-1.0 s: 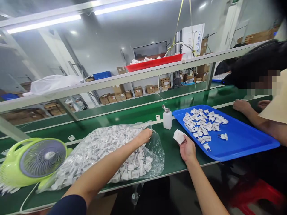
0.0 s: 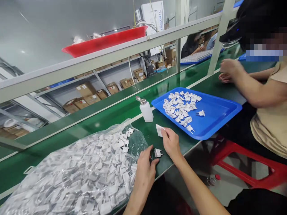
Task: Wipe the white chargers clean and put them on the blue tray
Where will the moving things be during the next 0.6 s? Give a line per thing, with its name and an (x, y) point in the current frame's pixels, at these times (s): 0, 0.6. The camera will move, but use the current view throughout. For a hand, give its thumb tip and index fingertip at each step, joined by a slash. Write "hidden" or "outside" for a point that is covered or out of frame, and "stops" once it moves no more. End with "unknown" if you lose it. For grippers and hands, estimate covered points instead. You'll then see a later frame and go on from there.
folded white wiping cloth: (160, 130) (155, 148)
left hand: (154, 159)/(153, 146) (152, 159)/(159, 151)
right hand: (161, 129)/(159, 130) (159, 155)/(153, 143)

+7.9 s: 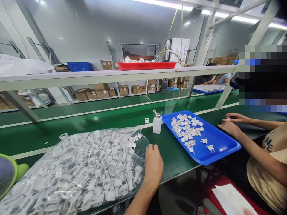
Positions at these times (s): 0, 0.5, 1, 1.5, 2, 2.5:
folded white wiping cloth: hidden hidden hidden (176, 162) (166, 157) hidden
white two-pin charger: hidden (142, 166) (165, 160) (167, 165) (166, 164) (166, 162)
left hand: (157, 155)/(162, 150) (138, 168)/(140, 167) (160, 162)/(165, 159) (164, 165)/(166, 160) (162, 166)/(168, 163) (163, 163)/(168, 164)

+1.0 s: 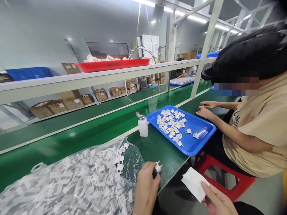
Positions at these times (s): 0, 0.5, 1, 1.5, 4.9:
folded white wiping cloth: hidden (169, 166) (158, 163) hidden (180, 172)

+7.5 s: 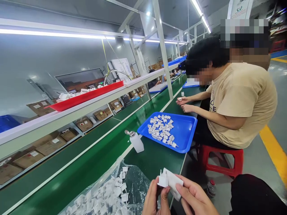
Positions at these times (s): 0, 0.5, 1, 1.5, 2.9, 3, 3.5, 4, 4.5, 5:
white plastic dispenser bottle with metal cap: (137, 142) (137, 142) (137, 142) (137, 142) (144, 141) (145, 146) (149, 151) stops
folded white wiping cloth: (174, 182) (169, 184) (194, 168) (211, 171) (155, 155) (154, 155) (158, 156) stops
white two-pin charger: (163, 180) (161, 179) (168, 151) (172, 136) hidden hidden hidden hidden hidden hidden
left hand: (164, 185)/(158, 180) (166, 183)/(160, 179) (169, 151)/(167, 152) (175, 135)/(170, 132) (145, 143)/(142, 140) (147, 146)/(143, 141) (148, 152)/(146, 145) (148, 152)/(147, 143) (147, 153)/(146, 144) (147, 152)/(145, 146)
right hand: (174, 182)/(166, 179) (178, 188)/(168, 172) (198, 160)/(191, 168) (213, 161)/(201, 171) (155, 150)/(154, 149) (155, 150)/(154, 149) (157, 148)/(155, 146) (156, 147)/(155, 145) unknown

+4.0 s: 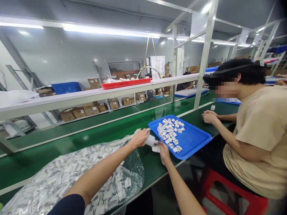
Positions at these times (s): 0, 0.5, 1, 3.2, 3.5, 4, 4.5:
white plastic dispenser bottle with metal cap: (150, 140) (150, 140) (150, 141) (144, 132) stops
folded white wiping cloth: (156, 148) (156, 148) (156, 148) (157, 150) (156, 150) (157, 150) (165, 170)
white two-pin charger: hidden hidden hidden hidden (129, 153) (151, 166) (152, 166)
left hand: (149, 142)/(151, 135) (148, 142)/(150, 135) (148, 141)/(149, 136) (130, 155)/(129, 150) (135, 148)/(134, 144) (147, 162)/(148, 164) (149, 171)/(149, 161)

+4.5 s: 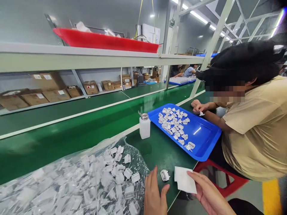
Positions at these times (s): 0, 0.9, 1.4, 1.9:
folded white wiping cloth: (185, 180) (167, 181) (166, 172) (197, 179)
left hand: (160, 183)/(157, 167) (167, 197)/(161, 171) (164, 192)/(161, 171) (163, 186)/(157, 165)
right hand: (190, 171)/(186, 172) (172, 196)/(161, 176) (170, 181)/(159, 172) (202, 180)/(196, 190)

